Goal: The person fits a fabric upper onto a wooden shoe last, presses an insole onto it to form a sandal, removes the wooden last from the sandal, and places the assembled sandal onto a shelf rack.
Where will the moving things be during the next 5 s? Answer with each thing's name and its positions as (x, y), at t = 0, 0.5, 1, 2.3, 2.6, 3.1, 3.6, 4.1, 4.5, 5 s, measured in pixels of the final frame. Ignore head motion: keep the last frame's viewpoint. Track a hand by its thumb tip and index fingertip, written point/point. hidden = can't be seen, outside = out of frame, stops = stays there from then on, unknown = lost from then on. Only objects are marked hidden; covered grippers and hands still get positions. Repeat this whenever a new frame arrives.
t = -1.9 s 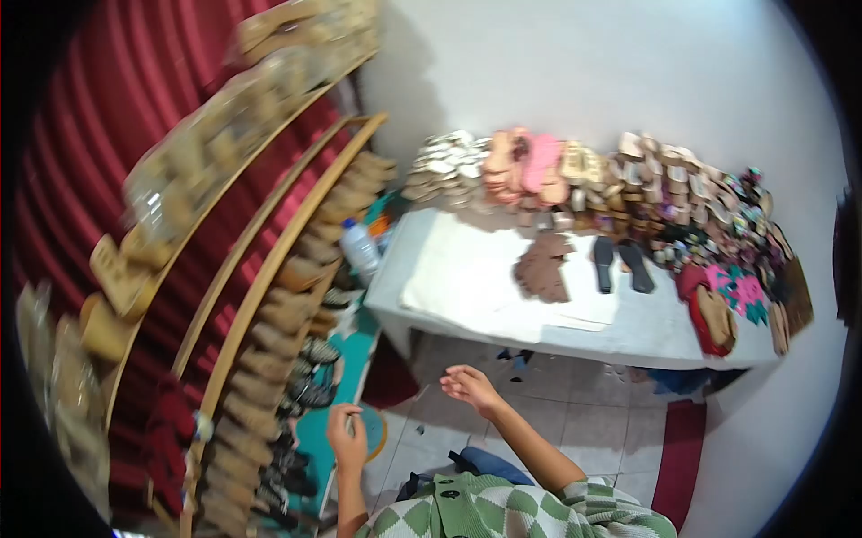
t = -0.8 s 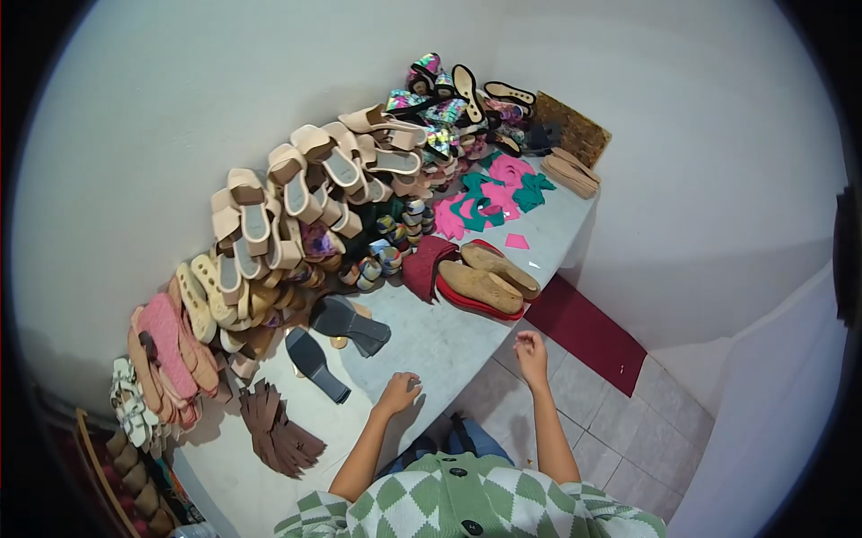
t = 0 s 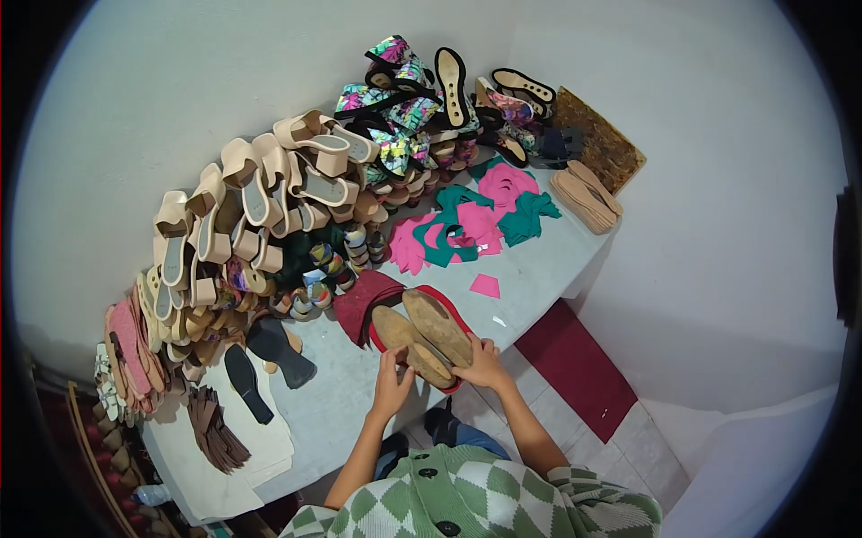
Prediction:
wooden shoe last: (438, 325) (437, 323) (438, 326) (373, 345) (335, 405) (357, 388) (353, 390) (348, 388) (354, 377) (358, 376)
red insole: (450, 312) (447, 306) (450, 311) (379, 321) (322, 389) (319, 390) (317, 393) (310, 390) (316, 382) (323, 377)
left hand: (410, 369)/(404, 349) (411, 366)/(407, 346) (438, 355)/(426, 331) (363, 361)/(345, 340) (323, 412)/(316, 404) (352, 395)/(331, 390) (334, 401)/(336, 396) (343, 409)/(333, 398) (354, 401)/(334, 389) (349, 387)/(342, 381)
right hand: (454, 373)/(474, 335) (459, 359)/(476, 353) (453, 349)/(464, 358) (403, 399)/(403, 370) (360, 444)/(363, 419) (375, 421)/(365, 394) (357, 429)/(354, 384) (365, 433)/(356, 386) (368, 428)/(359, 379) (369, 419)/(362, 370)

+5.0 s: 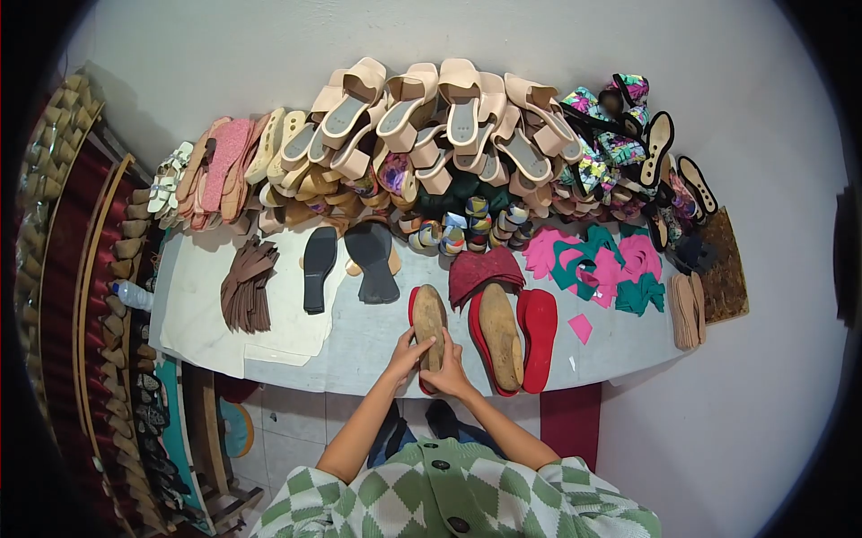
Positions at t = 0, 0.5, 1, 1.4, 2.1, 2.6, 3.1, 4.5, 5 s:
red insole: (412, 312) (411, 316) (411, 315) (411, 316) (413, 300) hidden hidden (418, 378) (418, 378)
maroon fabric upper: hidden hidden hidden hidden hidden (480, 271) (487, 270) (488, 290) (498, 297)
left hand: (433, 337)/(424, 326) (432, 339)/(422, 327) (431, 341)/(420, 329) (430, 339)/(425, 329) (424, 315)/(415, 301) (450, 277)/(440, 266) (460, 277)/(451, 269) (450, 279)/(448, 264) (448, 250)/(449, 241)
right hand: (422, 374)/(448, 328) (422, 372)/(445, 332) (424, 373)/(445, 333) (432, 368)/(441, 335) (458, 329)/(462, 312) (509, 267)/(520, 261) (506, 270)/(524, 260) (505, 293)/(510, 281) (511, 299)/(514, 288)

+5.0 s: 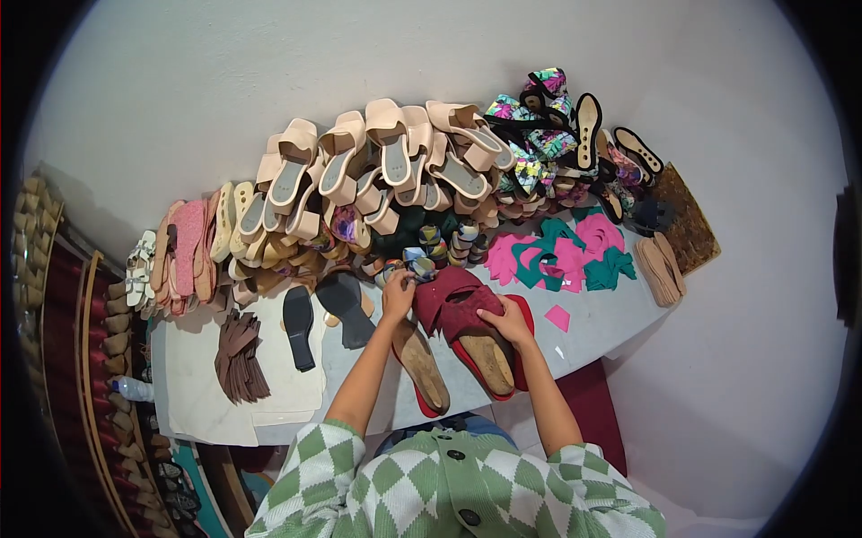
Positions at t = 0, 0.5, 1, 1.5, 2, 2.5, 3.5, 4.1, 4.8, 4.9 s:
maroon fabric upper: (467, 313) (462, 315) (414, 358) (414, 367) (406, 369) (412, 381) (413, 380) (406, 359) stops
left hand: (412, 282)/(411, 273) (409, 311)/(412, 302) (386, 358)/(398, 361) (396, 378)/(410, 378) (395, 382)/(407, 380) (400, 392)/(411, 395) (391, 388)/(398, 390) (384, 366)/(382, 366) stops
right hand: (479, 312)/(481, 301) (471, 319)/(471, 303) (434, 348)/(433, 350) (425, 366)/(429, 371) (409, 372)/(424, 377) (424, 383)/(429, 390) (429, 377)/(434, 378) (426, 358)/(433, 350) stops

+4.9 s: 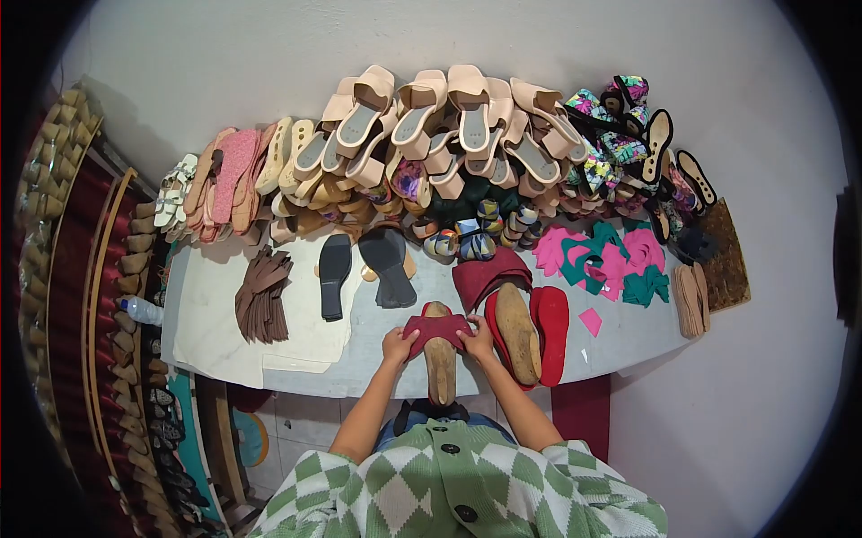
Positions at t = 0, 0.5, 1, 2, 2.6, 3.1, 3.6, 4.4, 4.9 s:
left hand: (418, 331)/(413, 332) (419, 332)/(406, 323) (422, 320)/(433, 292) (419, 328)/(440, 302) (421, 323)/(440, 301) (420, 325)/(441, 301) (414, 325)/(434, 302) (423, 332)/(426, 301) (423, 331)/(425, 321)
right hand: (456, 332)/(466, 320) (457, 334)/(467, 320) (456, 333)/(462, 325) (454, 334)/(459, 325) (455, 334)/(454, 321) (448, 331)/(450, 318) (442, 335)/(442, 321) (454, 337)/(454, 326) (463, 327)/(451, 327)

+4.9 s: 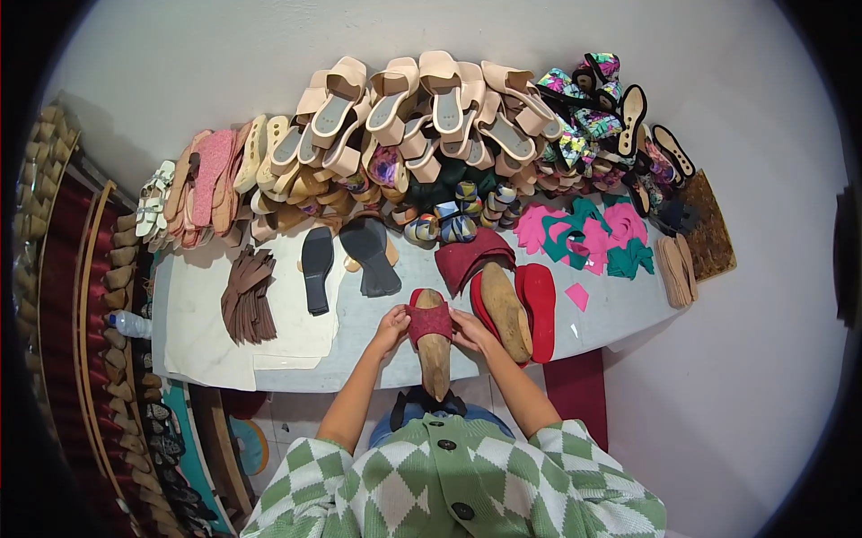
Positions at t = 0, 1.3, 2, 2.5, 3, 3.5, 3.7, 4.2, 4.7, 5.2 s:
right hand: (449, 309)/(437, 311) (442, 305)/(440, 305) (441, 305)/(436, 305) (442, 306)/(436, 307) (442, 306)/(438, 303) (440, 307)/(436, 304) (443, 306)/(438, 305) (446, 305)/(436, 304) (446, 310)/(437, 308) (436, 322)/(432, 321)

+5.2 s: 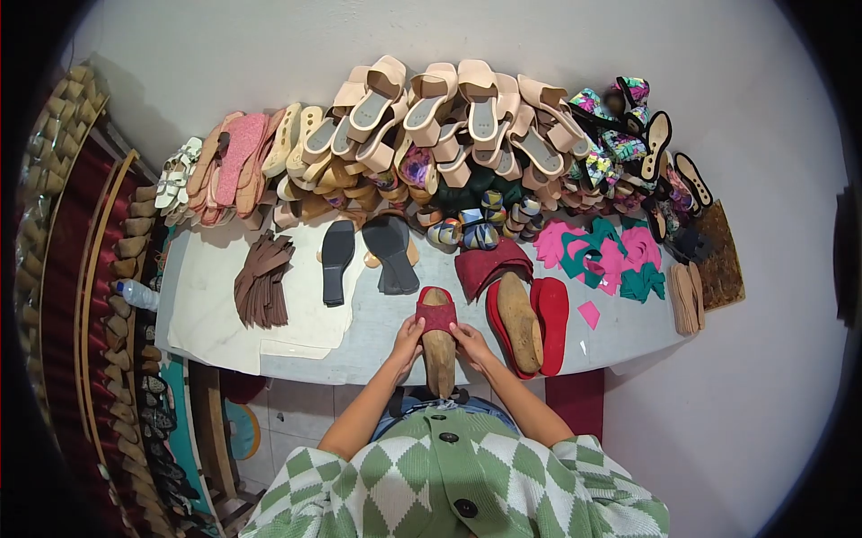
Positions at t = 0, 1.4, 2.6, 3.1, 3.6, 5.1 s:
left hand: (420, 318)/(424, 315) (426, 308)/(431, 310) (432, 323)/(424, 319) (425, 340)/(418, 317) (425, 340)/(416, 316) (436, 344)/(436, 326)
right hand: (451, 325)/(446, 324) (453, 313)/(449, 311) (445, 324)/(445, 320) (453, 343)/(451, 318) (458, 343)/(458, 333) (458, 329)/(445, 324)

